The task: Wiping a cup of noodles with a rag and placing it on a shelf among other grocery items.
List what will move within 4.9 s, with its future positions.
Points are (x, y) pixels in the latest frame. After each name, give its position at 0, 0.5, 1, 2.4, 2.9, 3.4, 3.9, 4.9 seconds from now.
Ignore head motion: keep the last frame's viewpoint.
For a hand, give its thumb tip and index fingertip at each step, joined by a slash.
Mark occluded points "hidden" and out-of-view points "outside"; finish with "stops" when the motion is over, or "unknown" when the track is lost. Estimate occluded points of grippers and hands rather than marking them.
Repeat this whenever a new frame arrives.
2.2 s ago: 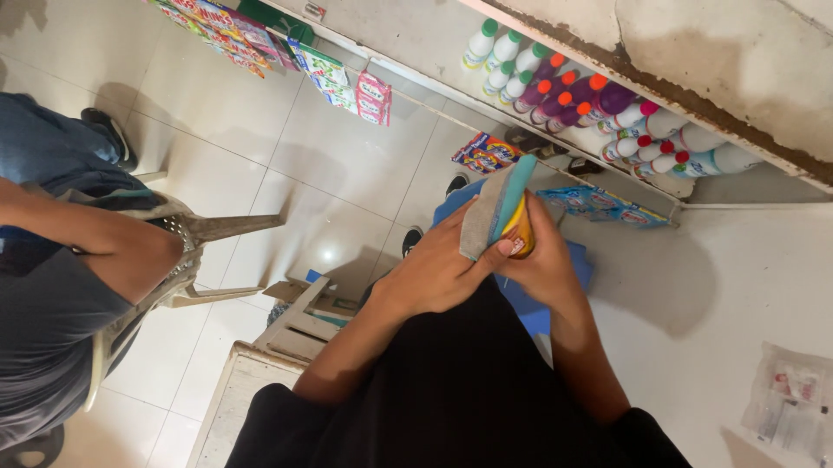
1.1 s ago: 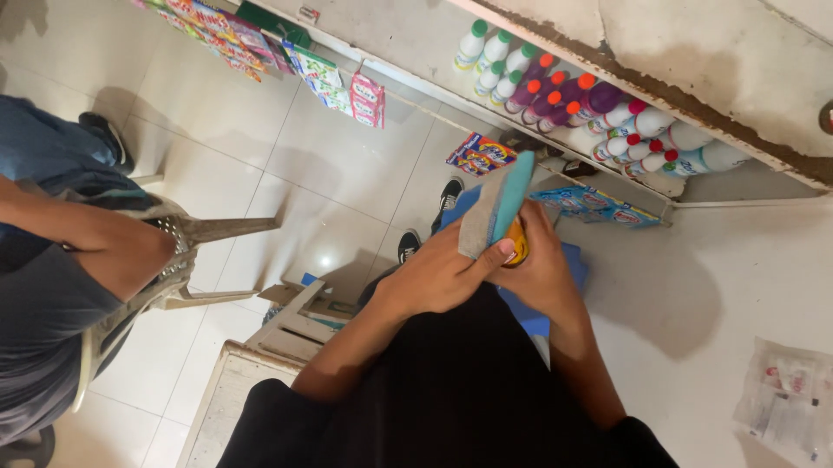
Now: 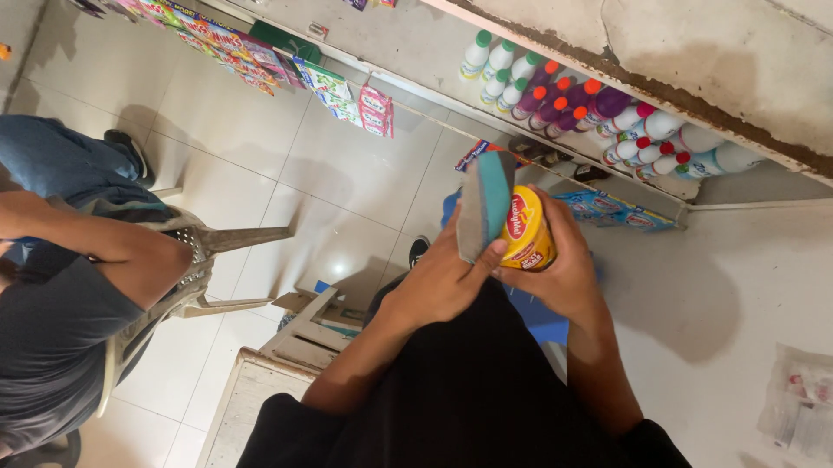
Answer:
yellow Lucky Me noodle cup: (526, 230) (529, 242) (529, 221) (513, 227) (520, 237) (519, 225) (499, 218) (537, 214)
teal and grey rag: (484, 204) (504, 207) (477, 209) (477, 204) (497, 206) (484, 204) (452, 170) (450, 184)
left hand: (498, 245)/(490, 205) (499, 250)/(505, 223) (487, 234)/(483, 211) (490, 230)/(488, 206) (503, 245)/(509, 219) (502, 238)/(498, 205) (437, 198)/(448, 196) (448, 209)/(460, 191)
right hand: (487, 274)/(527, 189) (483, 273)/(528, 196) (486, 262)/(538, 188) (475, 263)/(518, 187) (476, 260)/(517, 188) (479, 259)/(527, 186) (474, 262)/(527, 191) (510, 253)/(568, 183)

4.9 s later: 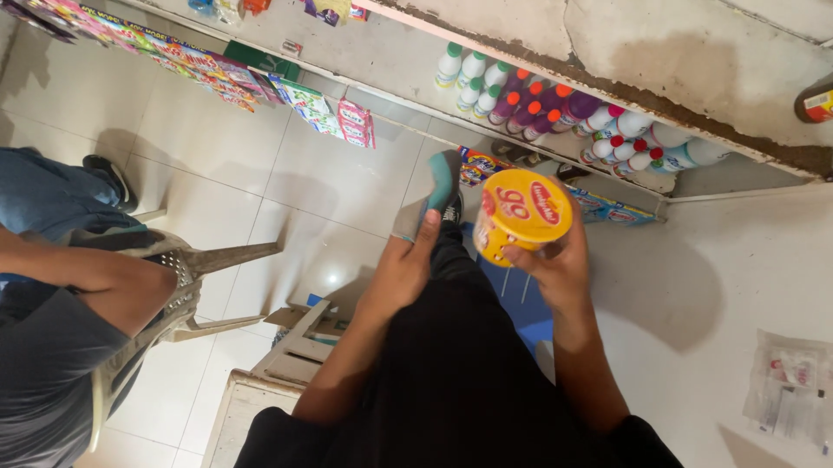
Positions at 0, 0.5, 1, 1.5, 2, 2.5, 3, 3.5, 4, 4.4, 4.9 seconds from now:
yellow Lucky Me noodle cup: (521, 216) (523, 212) (517, 222) (540, 205) (513, 236) (526, 232) (515, 241) (526, 238) (540, 220) (540, 217) (521, 232)
teal and grey rag: (433, 191) (459, 213) (455, 204) (471, 213) (462, 193) (463, 207) (462, 192) (463, 206) (466, 207) (464, 210) (456, 207)
left hand: (432, 216)/(444, 198) (479, 243)/(485, 231) (485, 223)/(484, 211) (495, 235)/(497, 223) (466, 221)/(483, 207) (480, 233)/(493, 212) (462, 231)/(479, 210) (473, 241)/(489, 217) (478, 245)/(488, 211) (473, 242)/(485, 212) (465, 237)/(477, 207)
right hand: (497, 256)/(549, 184) (492, 246)/(545, 189) (488, 267)/(534, 193) (500, 237)/(565, 183) (503, 286)/(537, 204) (506, 276)/(543, 214) (499, 292)/(544, 204) (511, 288)/(551, 208) (521, 259)/(565, 208) (512, 259)/(562, 206) (505, 282)/(554, 206)

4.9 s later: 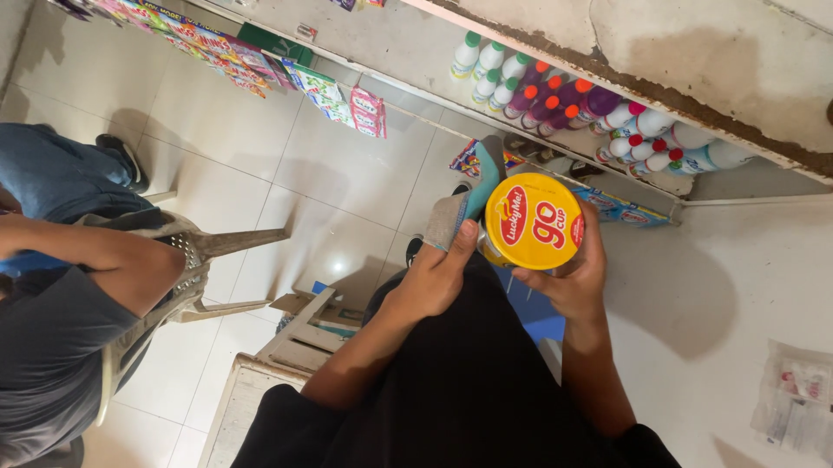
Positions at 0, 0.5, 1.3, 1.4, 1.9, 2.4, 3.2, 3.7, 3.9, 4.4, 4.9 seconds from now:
yellow Lucky Me noodle cup: (531, 222) (528, 233) (554, 208) (553, 207) (528, 217) (538, 206) (527, 218) (520, 223) (518, 224) stops
teal and grey rag: (466, 194) (467, 197) (481, 198) (483, 198) (466, 188) (465, 191) (462, 191) (456, 195) (455, 195) (453, 192) (458, 196)
left hand: (474, 226)/(487, 195) (473, 224)/(487, 196) (494, 231)/(499, 199) (494, 234)/(499, 202) (475, 220)/(485, 194) (476, 226)/(486, 200) (471, 223)/(486, 195) (469, 222)/(483, 194) (469, 223)/(486, 194) (468, 223)/(484, 195) (476, 224)/(492, 197)
right hand: (512, 273)/(566, 198) (508, 283)/(559, 191) (516, 249)/(574, 196) (516, 250)/(575, 197) (505, 270)/(561, 192) (503, 252)/(573, 186) (505, 274)/(561, 192) (503, 281)/(554, 197) (502, 280)/(547, 194) (503, 279)/(540, 192) (500, 288)/(533, 203)

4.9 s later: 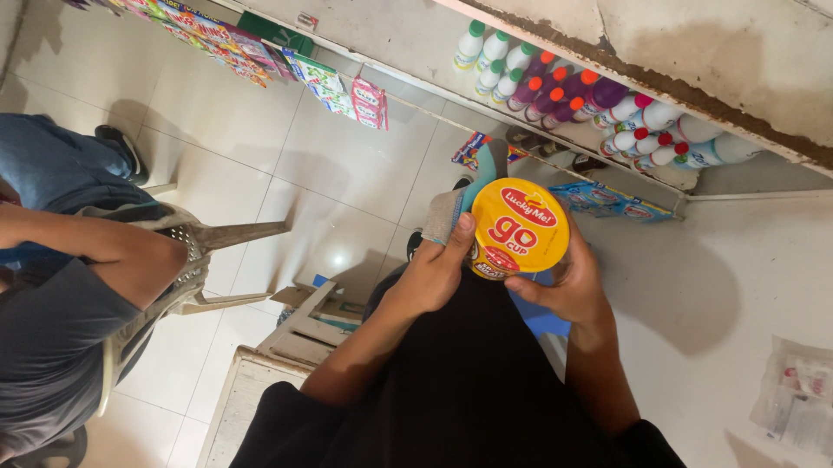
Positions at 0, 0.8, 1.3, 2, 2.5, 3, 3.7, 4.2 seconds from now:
yellow Lucky Me noodle cup: (518, 229) (514, 227) (515, 227) (510, 227) (509, 225) (511, 225) (525, 198) (526, 215)
left hand: (478, 223)/(495, 196) (475, 219)/(493, 195) (465, 216)/(485, 217) (460, 215)/(482, 208) (467, 217)/(486, 199) (470, 216)/(484, 197) (478, 212)/(478, 187) (471, 212)/(488, 196)
right hand: (502, 287)/(536, 202) (506, 286)/(532, 212) (505, 282)/(536, 203) (502, 283)/(531, 204) (498, 289)/(528, 203) (487, 282)/(533, 196) (495, 253)/(567, 190) (496, 260)/(548, 200)

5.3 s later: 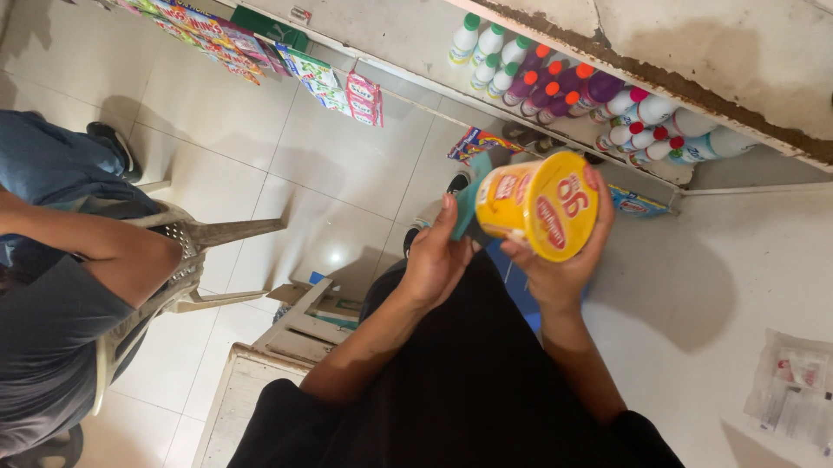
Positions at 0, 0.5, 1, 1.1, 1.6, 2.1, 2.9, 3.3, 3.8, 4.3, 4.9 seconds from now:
yellow Lucky Me noodle cup: (536, 204) (540, 214) (551, 201) (543, 202) (527, 213) (528, 202) (539, 185) (543, 190) (550, 177) (526, 208) (568, 189)
teal and grey rag: (470, 195) (476, 186) (470, 203) (466, 203) (459, 206) (457, 205) (477, 185) (492, 176) (502, 161) (496, 159) (509, 182)
left hand: (446, 189)/(486, 209) (449, 177)/(475, 220) (457, 184)/(457, 230) (451, 183)/(459, 225) (453, 182)/(460, 249) (449, 184)/(452, 221) (502, 200)/(487, 189) (512, 202)/(513, 188) (525, 182)/(515, 163) (511, 175)/(504, 206) (540, 196)/(519, 192)
right hand: (501, 249)/(608, 177) (506, 263)/(611, 182) (514, 241)/(617, 173) (508, 245)/(611, 172) (489, 261)/(583, 176) (496, 246)/(582, 161) (506, 237)/(571, 146) (511, 245)/(547, 169) (508, 226)/(570, 164) (512, 273)/(547, 188) (526, 237)/(588, 177)

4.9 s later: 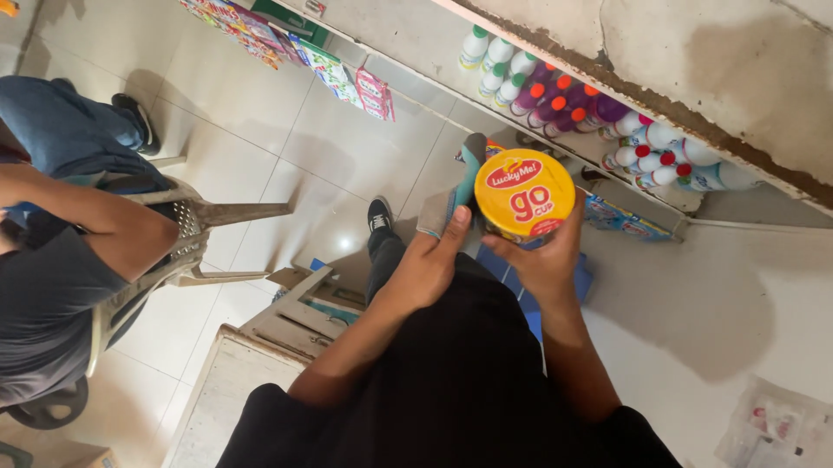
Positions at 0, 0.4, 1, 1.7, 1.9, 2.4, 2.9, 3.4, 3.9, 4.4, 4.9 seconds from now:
yellow Lucky Me noodle cup: (525, 196) (496, 223) (531, 185) (679, 169) (742, 153) (720, 138) (721, 134) (728, 139) (714, 133) (720, 136) (705, 136)
teal and grey rag: (456, 186) (462, 166) (488, 154) (494, 180) (474, 181) (432, 199) (424, 196) (428, 194) (441, 199) (455, 201) (458, 202)
left hand: (476, 203)/(472, 196) (466, 191)/(479, 222) (493, 174)/(488, 174) (477, 180)/(460, 198) (444, 178)/(453, 188) (411, 182)/(410, 188) (401, 180)/(404, 188) (405, 181)/(408, 188) (423, 185)/(421, 192) (443, 188)/(440, 198) (447, 188)/(441, 199)
right hand: (479, 241)/(546, 186) (470, 273)/(522, 193) (498, 244)/(576, 176) (640, 182)/(705, 175) (685, 154)/(774, 166) (669, 142)/(750, 153) (671, 140)/(728, 143) (682, 151)/(746, 144) (668, 143)/(732, 146) (677, 145)/(746, 159) (659, 143)/(733, 162)

